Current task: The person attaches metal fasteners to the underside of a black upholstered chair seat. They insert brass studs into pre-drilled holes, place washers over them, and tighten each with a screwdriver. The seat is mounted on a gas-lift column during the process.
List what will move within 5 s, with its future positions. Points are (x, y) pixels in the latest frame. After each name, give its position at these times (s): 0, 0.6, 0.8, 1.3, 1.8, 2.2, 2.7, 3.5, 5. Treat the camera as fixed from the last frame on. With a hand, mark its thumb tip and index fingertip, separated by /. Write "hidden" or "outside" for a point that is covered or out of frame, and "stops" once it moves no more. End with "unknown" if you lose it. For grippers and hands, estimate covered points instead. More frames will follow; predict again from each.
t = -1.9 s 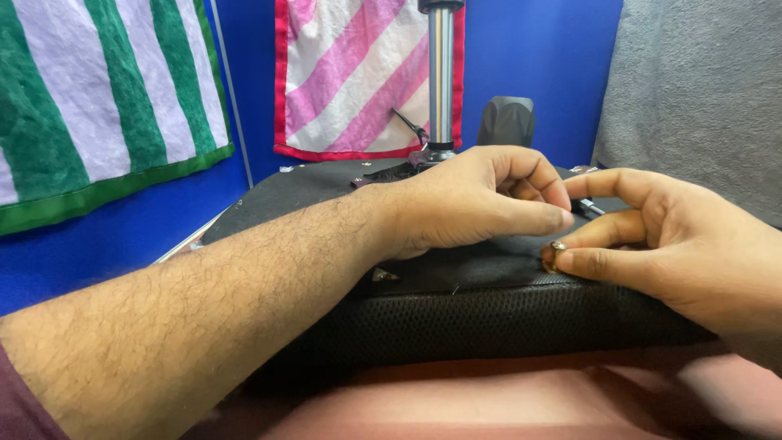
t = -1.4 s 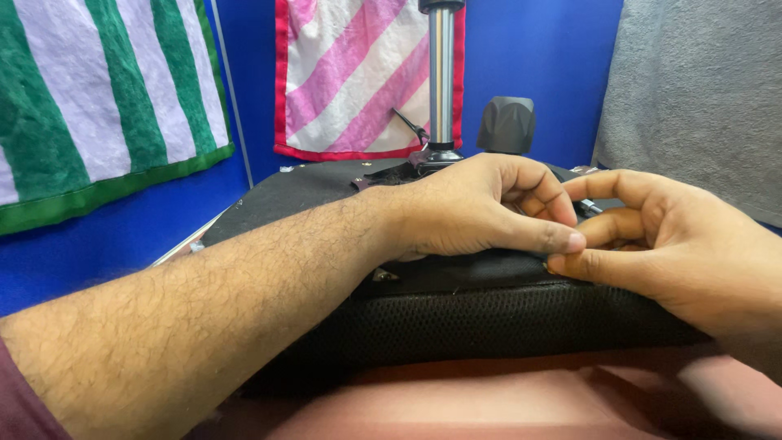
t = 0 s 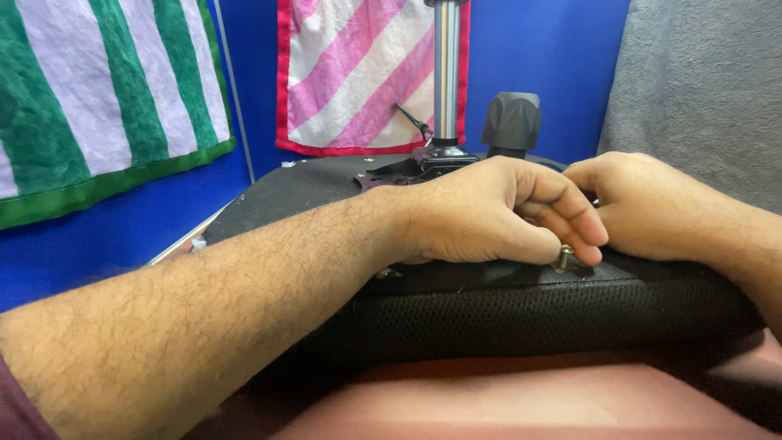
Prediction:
brass screw: hidden (508, 213) (508, 213) (502, 212) (490, 136) (386, 235) (382, 248) (383, 246) (384, 260)
left hand: (575, 260)/(599, 238) (499, 202)/(532, 158) (483, 195)/(508, 149) (495, 196)/(500, 159) (396, 171)/(397, 174) (358, 192)/(363, 203) (362, 198)/(367, 207) (363, 204)/(368, 208) (366, 211)/(371, 213)
right hand: (554, 224)/(555, 209) (533, 226)/(537, 214) (531, 224)/(535, 211) (521, 224)/(524, 207) (497, 151)/(478, 130) (387, 227)/(379, 210) (382, 242)/(372, 234) (377, 247)/(363, 222) (385, 250)/(394, 238)

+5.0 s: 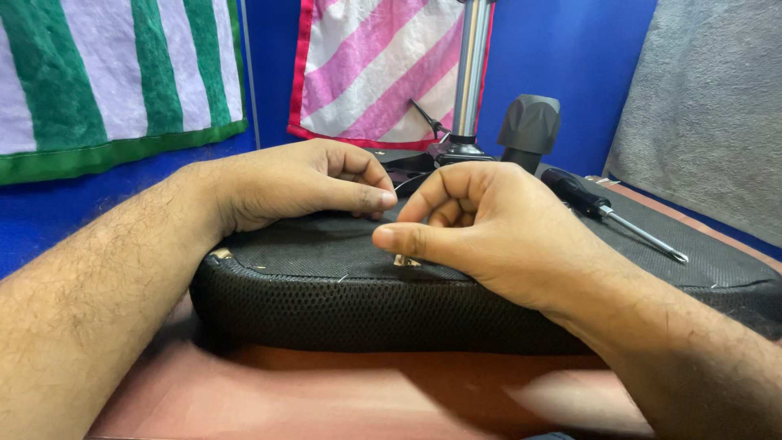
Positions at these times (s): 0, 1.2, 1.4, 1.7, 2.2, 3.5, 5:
brass screw: (401, 255) (377, 245) (389, 248) (418, 253) (427, 260) (439, 249) (419, 262)
left hand: (387, 204)/(390, 206) (250, 158)/(247, 178) (255, 152)/(258, 172) (277, 158)/(284, 175) (346, 130)/(332, 135) (432, 169)/(433, 200) (432, 256)/(414, 253)
right hand: (403, 246)/(412, 234) (373, 250)/(364, 237) (391, 250)/(380, 231) (429, 242)/(416, 231) (433, 246)/(428, 222) (427, 273)/(431, 235) (559, 237)/(549, 223)

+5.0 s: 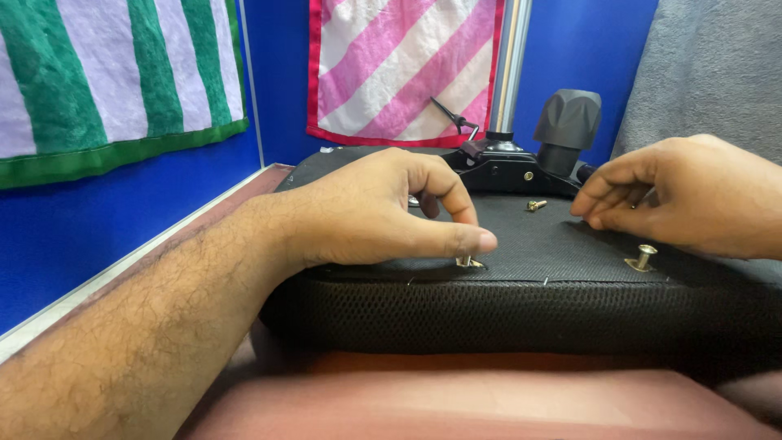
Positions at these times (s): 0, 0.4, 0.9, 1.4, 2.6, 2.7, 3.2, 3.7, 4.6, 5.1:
brass screw: (463, 257) (471, 251) (467, 261) hidden hidden hidden hidden (491, 251) stops
brass screw: (536, 205) (536, 205) (536, 205) (536, 205) (536, 205) (536, 205) (536, 205) (536, 205) (388, 167) (319, 246)
flat metal washer: hidden (525, 250) (554, 282) (559, 243) (345, 249) (328, 255) (272, 261) (314, 270) stops
left hand: (478, 250)/(454, 248) (476, 243)/(488, 236) (475, 258)/(460, 252) (485, 253)/(471, 235) (260, 213)/(277, 214) (263, 209)/(274, 216) (260, 216)/(272, 219) (255, 199)/(268, 199) (254, 216)/(259, 252) (257, 229)/(264, 259)
right hand: (592, 226)/(580, 212) (545, 254)/(519, 231) (574, 296)/(560, 267) (568, 240)/(569, 226) (364, 260)/(342, 243) (363, 267)/(335, 254) (332, 271)/(280, 260) (545, 178)/(534, 167) (400, 156)/(376, 136) (326, 233)/(319, 212)

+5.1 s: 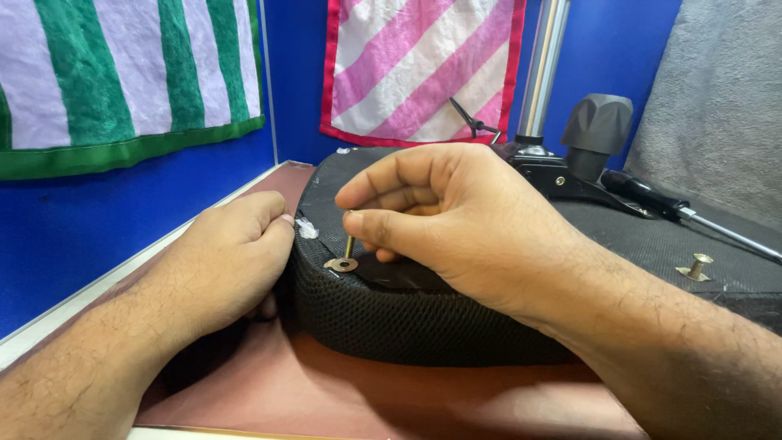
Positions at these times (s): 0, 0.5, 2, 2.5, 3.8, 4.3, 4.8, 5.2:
brass screw: (349, 242) (348, 252) (342, 254) (336, 252) (346, 244) stops
black-handled screwdriver: (683, 213) (683, 213) (683, 213) (683, 213) (743, 118) (708, 107) (466, 54) (429, 98)
left hand: (287, 224)/(291, 254) (287, 224)/(289, 255) (307, 203)/(305, 216) (333, 274)/(331, 242) (346, 261)/(338, 253) (342, 257)/(351, 244) (347, 257)/(330, 260) (351, 261)/(347, 262)
right hand: (360, 229)/(352, 208) (350, 240)/(342, 223) (664, 172)/(687, 166) (740, 258)/(769, 266) (749, 146)/(751, 162) (713, 150)/(690, 167) (455, 97)/(435, 145) (409, 135)/(395, 160)

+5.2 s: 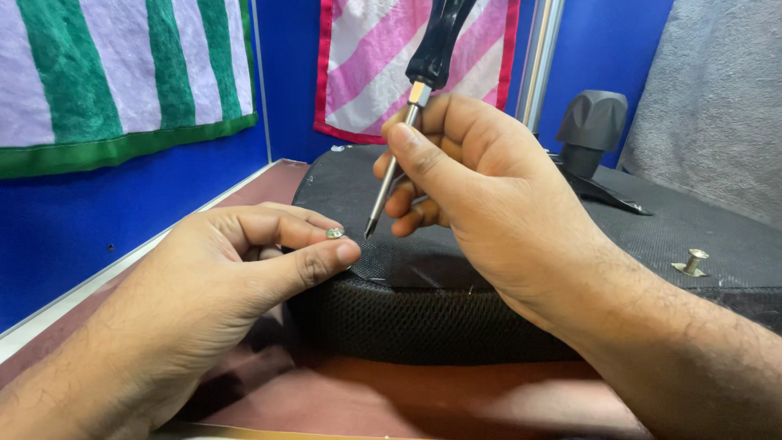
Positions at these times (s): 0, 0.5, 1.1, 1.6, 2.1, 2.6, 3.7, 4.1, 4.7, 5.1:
brass screw: (335, 236) (338, 236) (347, 241) (347, 241) (347, 241) (347, 241) (298, 250) (353, 183) (356, 230) (352, 239)
black-handled screwdriver: (420, 92) (400, 84) (399, 88) (407, 89) (352, 112) (333, 170) stops
left hand: (344, 255)/(341, 256) (333, 254)/(332, 256) (346, 315)/(338, 263) (375, 291)/(355, 244) (322, 111)/(328, 113) (250, 247)/(258, 226) (289, 269)/(288, 256) (336, 214)/(341, 196) (337, 248)/(336, 222) (325, 235)/(333, 222)
right hand: (401, 129)/(388, 154) (381, 124)/(352, 122) (384, 131)/(349, 125) (392, 127)/(362, 124) (342, 168)/(317, 177) (345, 208)/(340, 190) (348, 200)/(341, 206) (355, 190)/(337, 180) (363, 225)/(356, 213) (357, 232)/(355, 225)

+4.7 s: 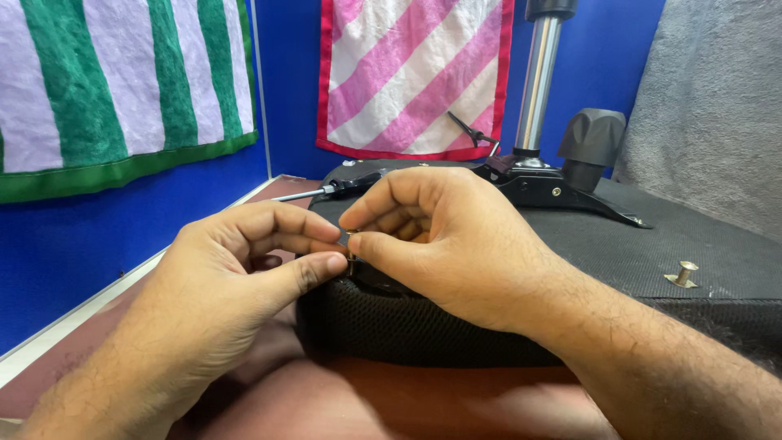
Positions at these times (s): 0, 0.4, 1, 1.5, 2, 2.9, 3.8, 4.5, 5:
black-handled screwdriver: (329, 189) (329, 189) (329, 189) (319, 158) (382, 135) (411, 102) (356, 103) (351, 104) (338, 104)
left hand: (334, 266)/(333, 240) (322, 253)/(330, 240) (294, 158)/(278, 155) (307, 160)/(297, 195) (347, 161)/(362, 215) (357, 268)/(335, 260) (352, 268)/(333, 270) (351, 229)/(349, 236) (343, 230)/(344, 227)
right hand: (359, 244)/(352, 231) (353, 250)/(351, 243) (372, 239)/(358, 206) (361, 222)/(358, 219) (366, 147)/(350, 176) (399, 140)/(369, 129) (353, 168)/(325, 180) (327, 176)/(340, 180) (333, 186)/(336, 187)

